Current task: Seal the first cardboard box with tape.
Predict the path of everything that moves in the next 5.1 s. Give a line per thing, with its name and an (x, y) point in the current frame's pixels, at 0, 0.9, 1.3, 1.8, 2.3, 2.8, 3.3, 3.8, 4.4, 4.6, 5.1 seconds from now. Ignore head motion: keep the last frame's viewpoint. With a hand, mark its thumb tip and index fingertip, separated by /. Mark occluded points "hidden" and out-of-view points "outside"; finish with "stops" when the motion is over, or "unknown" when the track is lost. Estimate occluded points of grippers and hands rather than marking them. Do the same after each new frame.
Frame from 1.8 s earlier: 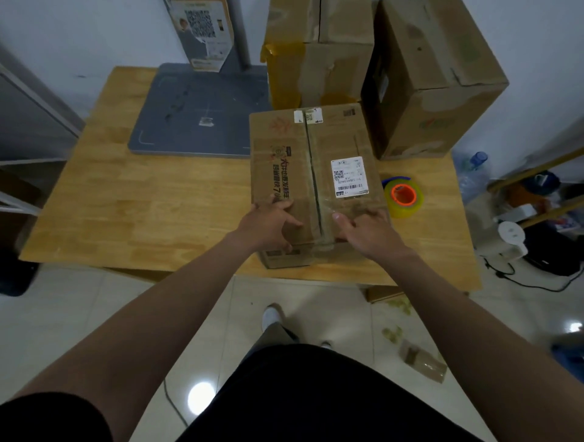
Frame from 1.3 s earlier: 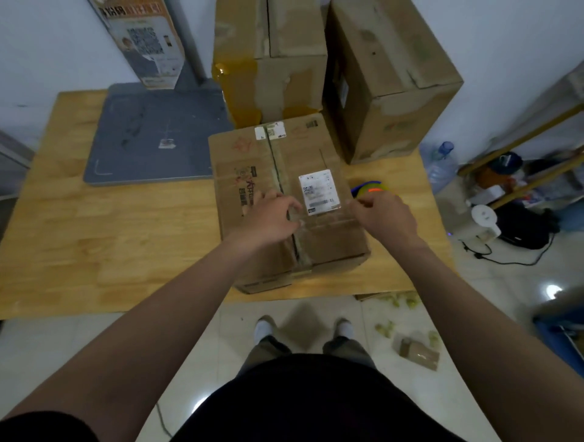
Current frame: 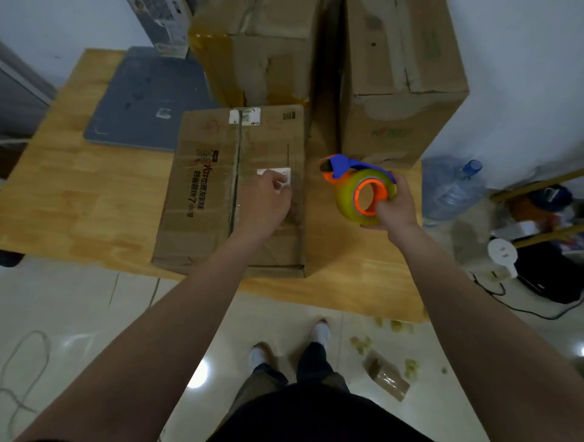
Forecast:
blue and orange tape dispenser: (362, 190) (282, 204) (264, 206) (242, 230) (232, 260) (246, 263) (260, 263) (280, 261) (257, 266) stops
left hand: (287, 186)/(288, 184) (202, 182)/(216, 202) (159, 203)/(193, 216) (171, 246)/(177, 255) (171, 258)/(181, 263) (169, 268)/(172, 272) (161, 265)/(165, 266) (135, 264)/(143, 276) (136, 262)/(142, 273) (144, 257)/(153, 267) (157, 254)/(149, 257)
right hand: (371, 196)/(380, 174) (293, 222)/(302, 180) (278, 225)/(281, 181) (254, 243)/(258, 186) (262, 278)/(219, 236) (269, 278)/(234, 248) (282, 283)/(254, 253) (304, 277)/(276, 250) (281, 280)/(246, 255) (274, 276)/(242, 254) (274, 275)/(244, 255)

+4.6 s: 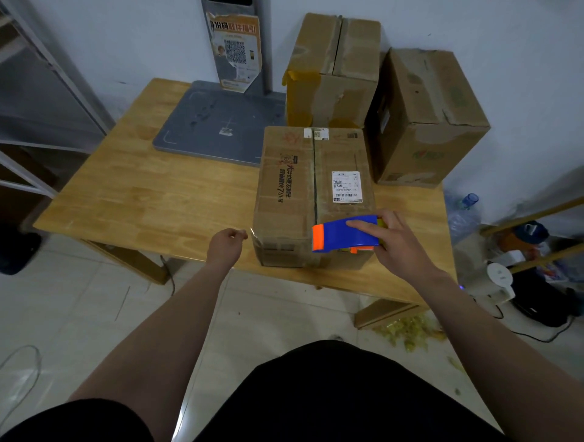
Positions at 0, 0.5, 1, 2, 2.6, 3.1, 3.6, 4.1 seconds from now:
left hand: (242, 231)/(249, 240) (248, 232)/(233, 238) (292, 235)/(254, 225) (292, 234)/(257, 204) (299, 240)/(285, 199) (271, 238)/(259, 202) (303, 239)/(284, 202) (309, 242)/(297, 202)

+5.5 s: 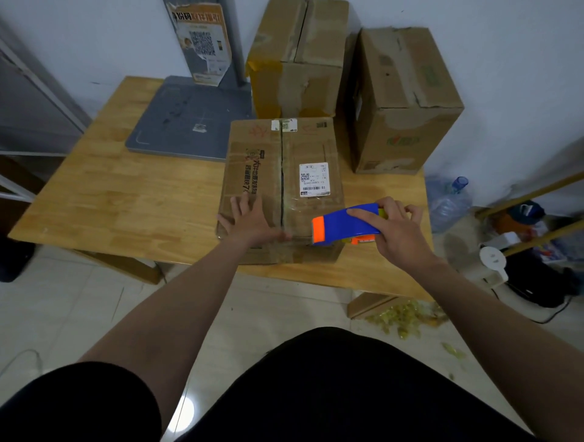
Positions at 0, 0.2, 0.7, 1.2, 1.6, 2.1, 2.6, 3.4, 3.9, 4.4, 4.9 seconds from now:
blue and orange tape dispenser: (350, 224) (350, 224) (351, 225) (349, 225) (347, 232) (384, 224) (378, 229) (378, 229) (401, 228) (383, 233) (390, 250)
left hand: (292, 238)/(258, 192) (293, 237)/(261, 190) (310, 235)/(287, 184) (310, 238)/(293, 191) (308, 237)/(288, 193) (311, 238)/(285, 194) (336, 239)/(327, 194) (350, 237)/(347, 194) (349, 237)/(345, 199) (353, 234)/(373, 224) (352, 237)/(361, 196)
right hand: (373, 229)/(354, 206) (373, 230)/(354, 206) (373, 230)/(357, 206) (375, 231)/(358, 206) (382, 244)/(361, 215) (415, 232)/(399, 206) (408, 236)/(394, 211) (414, 234)/(396, 210) (436, 240)/(424, 207) (404, 235)/(391, 210) (414, 252)/(407, 231)

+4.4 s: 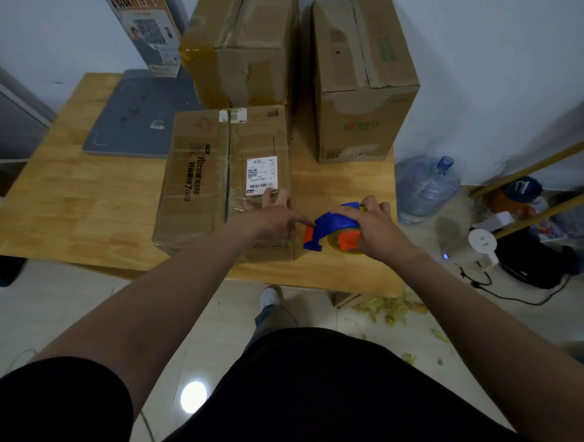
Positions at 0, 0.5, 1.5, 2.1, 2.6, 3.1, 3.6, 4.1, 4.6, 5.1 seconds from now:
blue and orange tape dispenser: (339, 228) (354, 243) (359, 244) stops
left hand: (293, 235)/(315, 223) (292, 239)/(303, 193) (202, 234)/(220, 224) (199, 262)/(207, 234) (186, 264)/(185, 234) (178, 261)/(172, 236) (168, 239)/(159, 232) (173, 236)/(160, 234) (210, 241)/(194, 199) (181, 254)/(175, 209)
right hand: (347, 234)/(332, 207) (366, 248)/(362, 225) (287, 239)/(284, 205) (220, 263)/(217, 236) (252, 257)/(250, 235) (258, 247)/(265, 236) (266, 235)/(271, 231) (280, 217)/(285, 220) (213, 231)/(216, 207) (226, 247)/(216, 217)

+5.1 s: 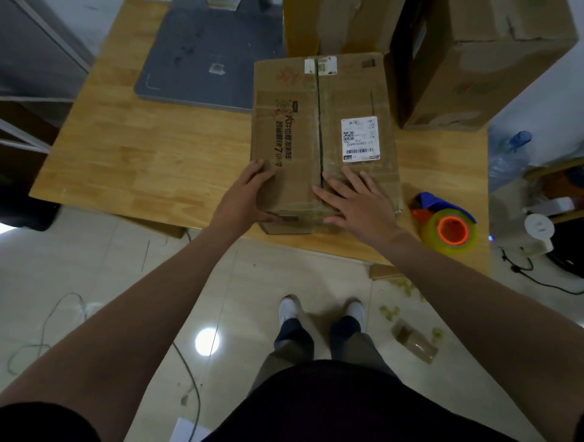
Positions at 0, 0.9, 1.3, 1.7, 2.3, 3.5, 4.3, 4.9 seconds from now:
cardboard box with white shipping label: (321, 140) (321, 140) (321, 140) (321, 140) (320, 142) (320, 157) (304, 167) (312, 166)
left hand: (275, 222)/(269, 171) (288, 215)/(289, 205) (280, 219)/(285, 202) (263, 220)/(267, 192) (250, 217)/(242, 191) (288, 155)/(286, 134) (226, 171)/(205, 158) (238, 210)/(227, 210)
right hand: (325, 219)/(317, 184) (317, 218)/(311, 202) (377, 216)/(371, 200) (379, 220)/(388, 195) (389, 222)/(396, 203) (329, 216)/(345, 199) (310, 215)/(336, 189) (310, 183)/(314, 169)

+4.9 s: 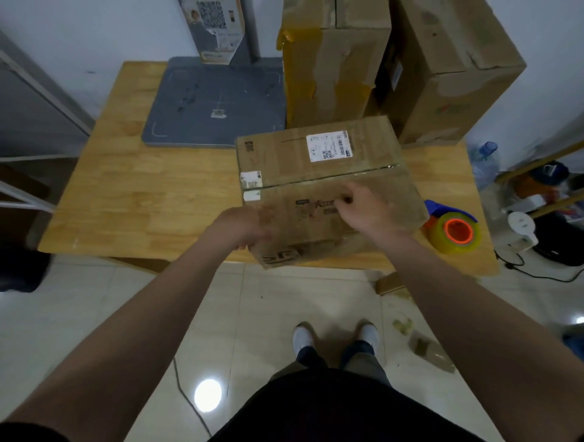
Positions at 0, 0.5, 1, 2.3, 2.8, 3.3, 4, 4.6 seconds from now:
cardboard box with white shipping label: (327, 187) (332, 193) (327, 186) (346, 155) stops
blue and orange tape dispenser: (453, 227) (453, 227) (453, 227) (441, 222) (438, 231) (456, 168) (423, 126) (374, 164)
left hand: (273, 233)/(261, 234) (291, 184)/(283, 154) (289, 207)/(269, 170) (409, 191)/(404, 161) (427, 178)/(411, 169) (433, 159)/(429, 159) (406, 84)/(403, 101) (319, 159)/(324, 164)
right hand: (336, 200)/(335, 188) (311, 234)/(321, 204) (336, 188)/(335, 196) (452, 221)/(456, 207) (463, 223)/(466, 213) (486, 179)/(494, 150) (457, 142)/(456, 95) (408, 173)/(395, 128)

